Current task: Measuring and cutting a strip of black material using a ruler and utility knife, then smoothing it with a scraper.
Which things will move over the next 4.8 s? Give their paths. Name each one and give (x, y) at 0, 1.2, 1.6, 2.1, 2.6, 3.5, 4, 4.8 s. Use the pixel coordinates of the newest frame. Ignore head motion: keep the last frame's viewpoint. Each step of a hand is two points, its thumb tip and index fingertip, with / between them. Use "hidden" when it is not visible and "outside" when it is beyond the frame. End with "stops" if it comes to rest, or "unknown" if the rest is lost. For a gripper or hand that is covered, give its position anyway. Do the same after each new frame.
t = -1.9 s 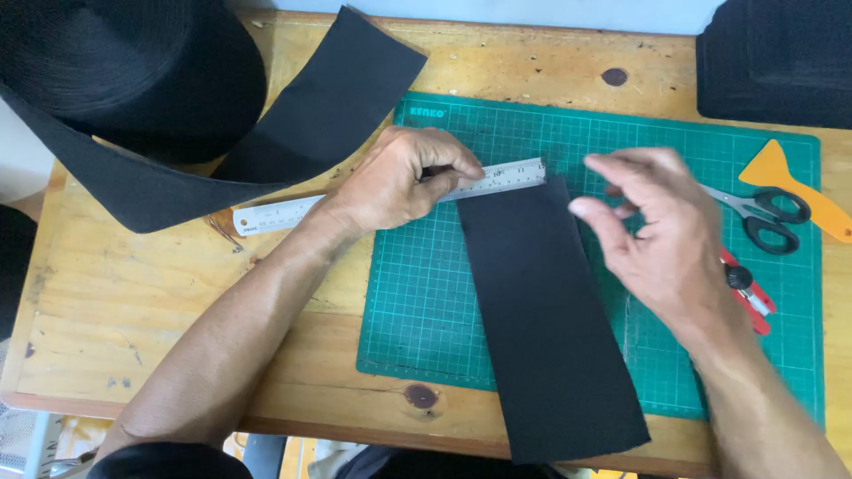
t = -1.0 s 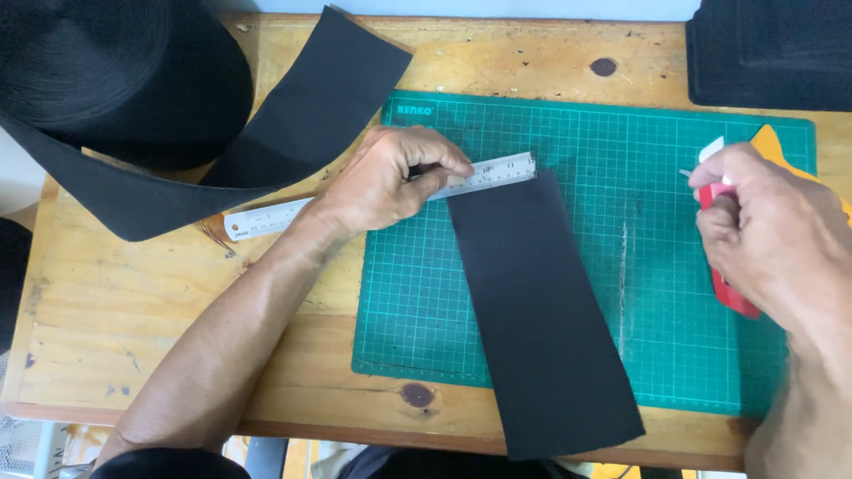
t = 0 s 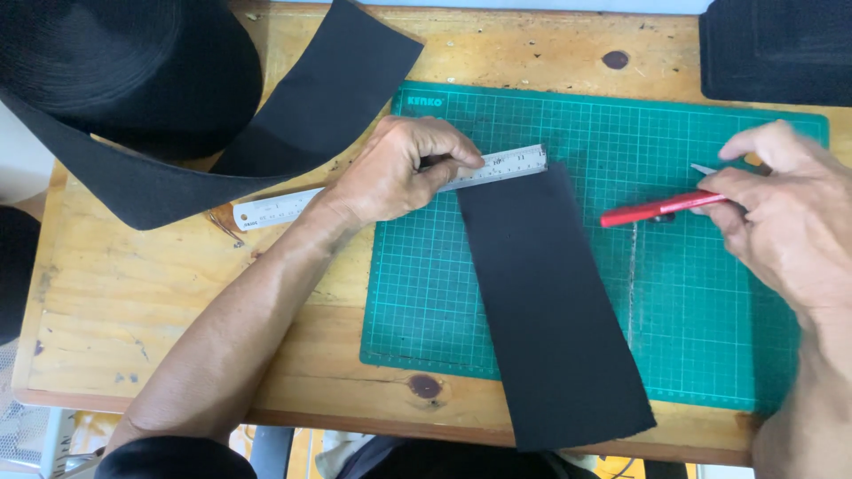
red utility knife: (672, 205) (737, 103) (624, 65) (591, 48) (585, 47) (597, 48) stops
steel ruler: (390, 188) (393, 188) (394, 189) (403, 185) (406, 185) stops
right hand: (704, 203)/(705, 188) (727, 100)/(682, 137) (579, 96)/(577, 84) (551, 91)/(533, 34) (541, 95)/(526, 21) (547, 96)/(532, 32) (547, 100)/(532, 34) (543, 110)/(555, 73)

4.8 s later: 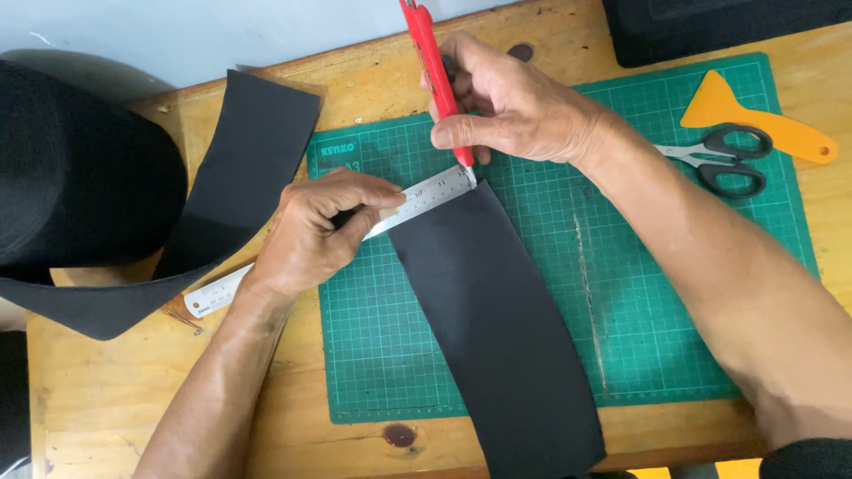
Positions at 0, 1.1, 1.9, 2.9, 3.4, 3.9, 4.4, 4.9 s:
red utility knife: (438, 82) (438, 85) (426, 88) (415, 104) (433, 94) (431, 102) (425, 105) (438, 89)
left hand: (384, 203)/(400, 202) (379, 204)/(399, 200) (499, 323)/(529, 276) (497, 327)/(531, 285) (498, 328)/(532, 285) (491, 336)/(530, 281) (492, 334)/(528, 280) (509, 318)/(509, 269)
right hand: (431, 139)/(436, 96) (430, 140)/(425, 89) (433, 156)/(428, 100) (430, 165)/(421, 107) (431, 134)/(430, 83) (442, 147)/(433, 88) (438, 147)/(432, 92) (450, 112)/(440, 64)

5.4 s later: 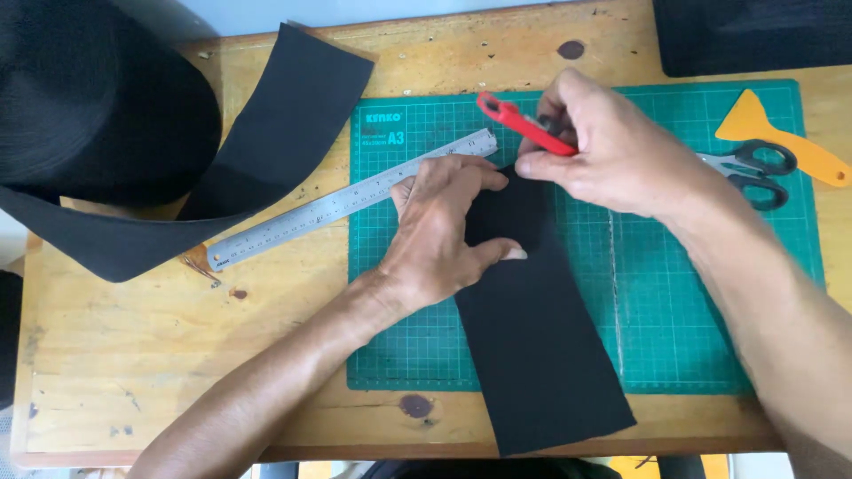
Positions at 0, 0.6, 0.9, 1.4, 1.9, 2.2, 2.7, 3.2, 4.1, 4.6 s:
red utility knife: (535, 130) (520, 153) (508, 173) (507, 190) (522, 175) (578, 140) (559, 150) stops
steel ruler: (353, 198) (353, 198) (353, 198) (353, 198) (353, 198) (353, 198) (353, 198) (353, 197) (357, 202) (381, 206)
black fabric strip: (530, 309) (516, 307) (500, 314) (497, 318) (491, 321) (494, 319) (502, 330) (500, 310) (503, 294) (504, 289)
left hand: (519, 257)/(505, 184) (492, 167)/(479, 156) (485, 171)/(465, 159) (486, 173)/(459, 159) (482, 173)/(449, 169) (478, 182)/(462, 160) (493, 191)/(469, 165) (411, 183)/(401, 135) (398, 190)/(393, 146) (359, 232)/(360, 168)
right hand: (519, 165)/(542, 130) (509, 175)/(540, 132) (500, 185)/(532, 143) (493, 185)/(529, 150) (495, 177)/(529, 140) (561, 157)/(581, 107) (540, 179)/(535, 166) (538, 196)/(530, 167) (549, 172)/(541, 161) (551, 175)/(546, 158)

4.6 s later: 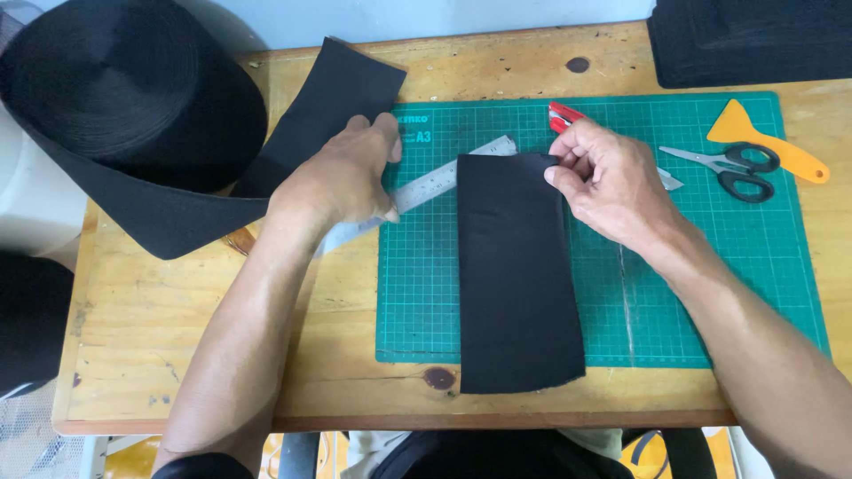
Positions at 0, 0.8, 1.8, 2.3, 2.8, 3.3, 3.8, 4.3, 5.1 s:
steel ruler: (406, 198) (408, 138) (511, 248) (511, 248) (488, 211) (495, 215) (499, 209) (508, 205) (507, 210)
black fabric strip: (518, 273) (520, 271) (531, 272) (505, 228) (485, 233) stops
left hand: (389, 216)/(392, 161) (408, 136)/(393, 124) (467, 171)/(439, 126) (414, 133)/(422, 116) (499, 196)/(487, 156) (506, 206)/(497, 154) (504, 293)/(498, 151) (526, 293)/(501, 148) (520, 299)/(502, 150)
right hand: (560, 171)/(555, 156) (553, 165)/(554, 149) (553, 162)/(550, 141) (518, 217)/(521, 177) (530, 245)/(521, 187) (531, 254)/(521, 205) (571, 316)/(549, 294) (568, 324)/(557, 309) (547, 330)/(543, 322)

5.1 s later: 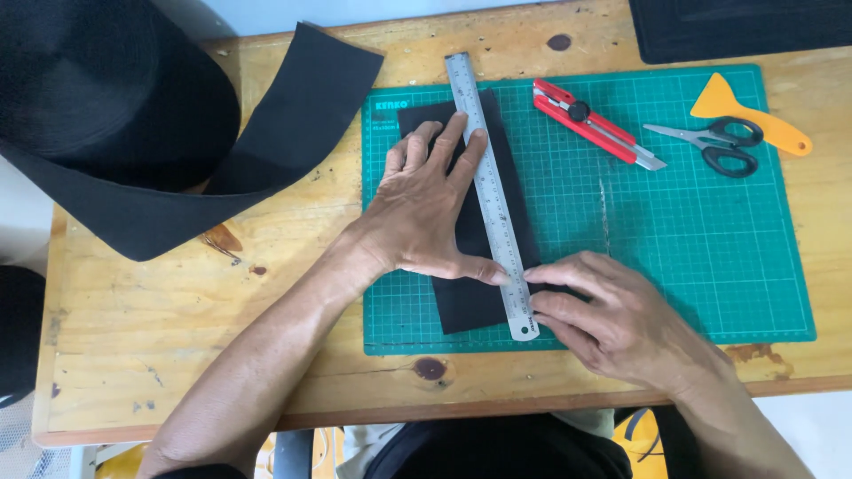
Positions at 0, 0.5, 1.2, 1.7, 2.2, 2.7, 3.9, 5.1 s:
left hand: (507, 285)/(484, 133) (505, 263)/(483, 133) (508, 262)/(469, 122) (506, 258)/(475, 123) (509, 267)/(477, 133) (509, 280)/(479, 136) (504, 274)/(483, 137) (502, 279)/(480, 143)
right hand: (535, 315)/(531, 308) (540, 266)/(535, 238) (492, 98)/(478, 88) (489, 87)/(479, 82) (485, 100)/(481, 88) (531, 316)/(535, 314) (530, 302)/(529, 298) (483, 89)/(473, 82)

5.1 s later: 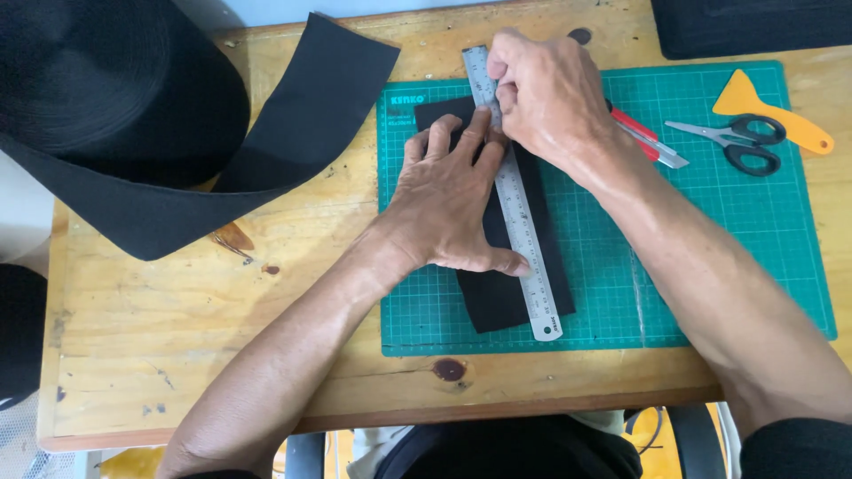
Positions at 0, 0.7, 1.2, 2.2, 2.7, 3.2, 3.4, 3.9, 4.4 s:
red utility knife: (626, 126) (599, 107) (752, 74) (719, 237) (706, 143) (570, 123) (546, 124) (540, 125) (534, 128)
left hand: (527, 277)/(504, 138) (533, 260)/(505, 132) stops
right hand: (507, 82)/(498, 74) (594, 119)/(599, 77) (651, 110)/(685, 76) (728, 273)/(732, 208) (679, 197)/(640, 129) (552, 148)/(554, 84) (533, 145)/(534, 89) (536, 149)/(538, 95) (531, 152)/(535, 93)

